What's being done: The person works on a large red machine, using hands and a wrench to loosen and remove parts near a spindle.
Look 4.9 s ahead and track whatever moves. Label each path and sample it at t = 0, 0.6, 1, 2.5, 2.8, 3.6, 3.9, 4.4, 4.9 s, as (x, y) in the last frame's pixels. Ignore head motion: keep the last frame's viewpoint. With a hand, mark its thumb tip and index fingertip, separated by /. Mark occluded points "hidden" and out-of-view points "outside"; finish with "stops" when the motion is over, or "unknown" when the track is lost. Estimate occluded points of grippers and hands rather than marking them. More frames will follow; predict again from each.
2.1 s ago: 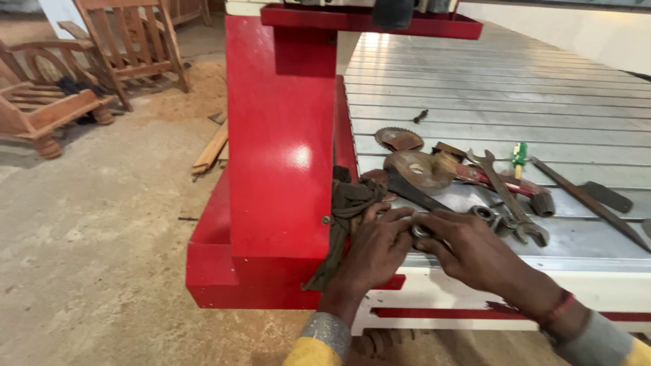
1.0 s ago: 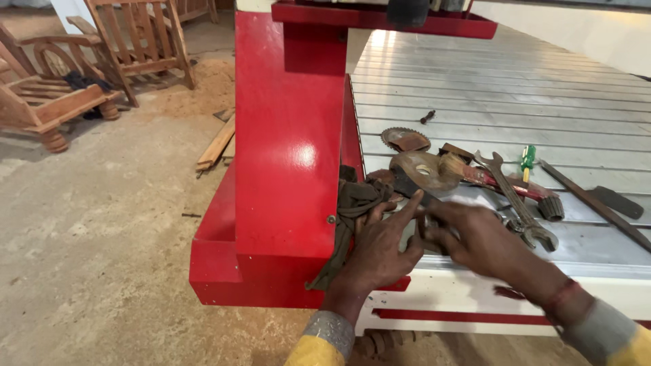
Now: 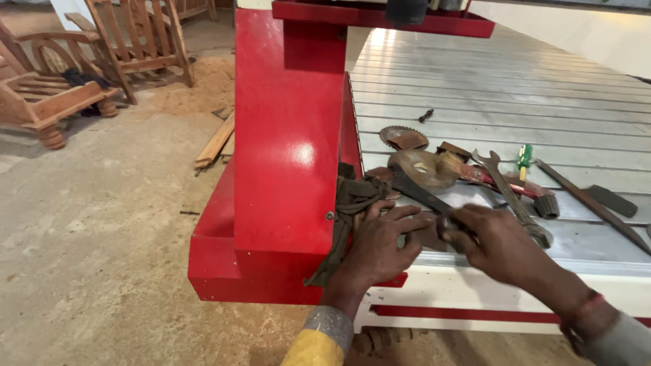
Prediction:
small steel collet: (446, 225) (446, 226) (435, 229) (435, 231) (433, 232) (445, 223) (446, 220) (443, 234) (444, 233)
right hand: (445, 238)/(445, 223) (440, 238)/(436, 217) (436, 243)/(431, 219) (434, 241)/(430, 220) (433, 241)/(427, 219) (446, 233)/(444, 222) (447, 231)/(444, 220) (442, 246)/(436, 225) (445, 243)/(439, 221)

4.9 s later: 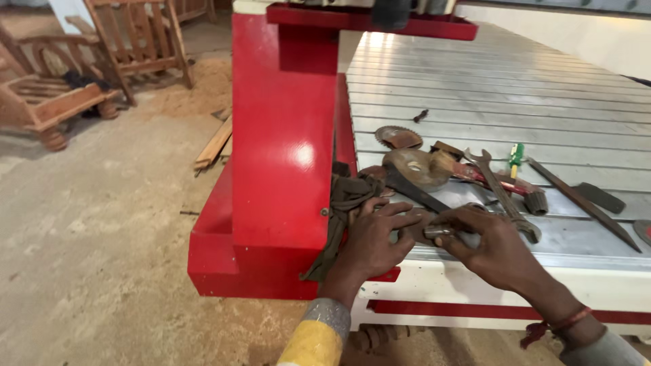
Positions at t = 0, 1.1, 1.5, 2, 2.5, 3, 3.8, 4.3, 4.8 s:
small steel collet: (437, 231) (429, 231) (441, 200) (425, 213) (427, 233) (430, 220) (428, 216) (431, 234) (428, 222)
flat black spanner: (415, 192) (415, 192) (422, 181) (427, 183) stops
left hand: (413, 241)/(422, 218) (416, 253)/(413, 197) (419, 248)/(415, 196) (417, 253)/(414, 200) (418, 249)/(416, 193) (418, 254)/(416, 196) stops
right hand: (439, 241)/(433, 219) (433, 243)/(424, 223) (447, 206)/(446, 194) (429, 219)/(429, 207) (435, 243)/(425, 224) (433, 223)/(434, 219) (430, 222)/(429, 215) (437, 240)/(429, 221) (435, 228)/(429, 215)

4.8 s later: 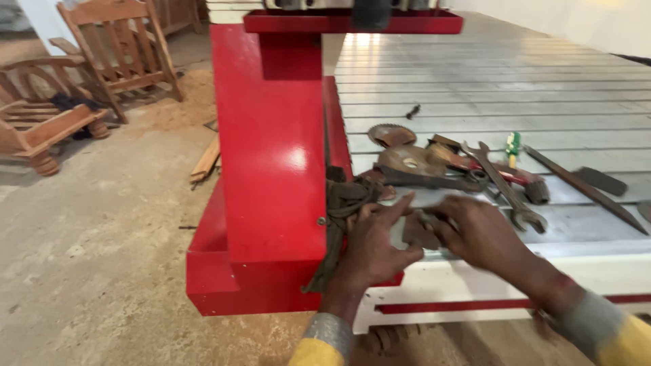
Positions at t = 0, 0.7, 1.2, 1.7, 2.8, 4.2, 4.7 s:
small steel collet: (427, 220) (427, 220) (428, 232) (426, 216) (427, 216) (424, 233) (429, 211)
right hand: (434, 225)/(428, 212) (431, 225)/(432, 214) (435, 240)/(428, 224) (428, 219)/(430, 211) (429, 222)/(426, 210) (431, 241)/(419, 223) (432, 216)/(431, 208)

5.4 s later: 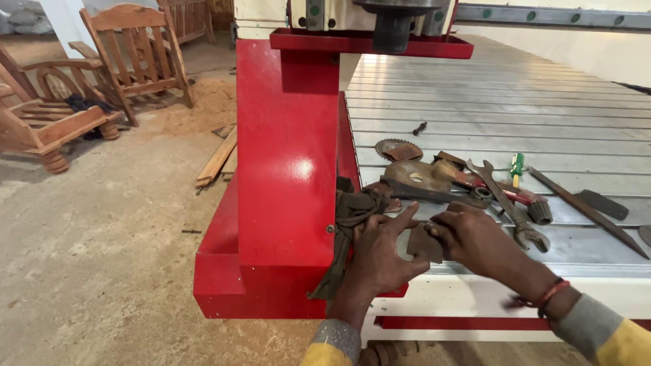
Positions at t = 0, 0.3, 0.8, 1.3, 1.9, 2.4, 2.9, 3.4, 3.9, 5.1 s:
small steel collet: (431, 227) (431, 228) (428, 245) (430, 245) (430, 246) (431, 229) (428, 247) (432, 228) (429, 247) (433, 245)
right hand: (434, 231)/(431, 222) (435, 232)/(434, 223) (437, 253)/(422, 237) (439, 256)/(426, 234) (440, 257)/(423, 235) (433, 236)/(429, 224) (439, 260)/(423, 237) (432, 233)/(431, 224) (437, 257)/(417, 235) (440, 254)/(427, 235)

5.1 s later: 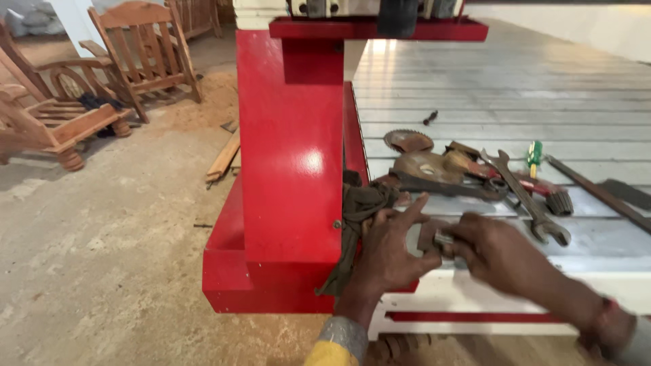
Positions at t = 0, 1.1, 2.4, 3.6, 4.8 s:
small steel collet: (444, 238) (442, 221) (442, 227) (440, 219) (439, 230)
right hand: (450, 247)/(437, 228) (446, 224)/(444, 220) (444, 228)/(440, 215) (441, 223)/(442, 217) (447, 240)/(440, 223)

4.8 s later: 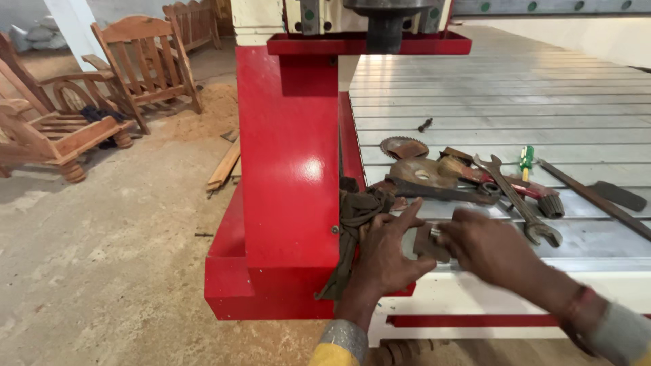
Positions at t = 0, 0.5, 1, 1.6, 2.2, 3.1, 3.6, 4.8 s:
left hand: (429, 266)/(419, 198) (423, 250)/(417, 198) (425, 249)/(419, 196) (426, 258)/(418, 195) (425, 258)/(419, 197) (425, 259)/(418, 196) (426, 255)/(416, 195) (428, 260)/(419, 199)
right hand: (444, 243)/(436, 227) (432, 240)/(426, 225) (438, 232)/(435, 222) (440, 229)/(441, 221) (442, 228)/(441, 224) (441, 235)/(446, 237) (435, 238)/(427, 223) (444, 255)/(432, 237)

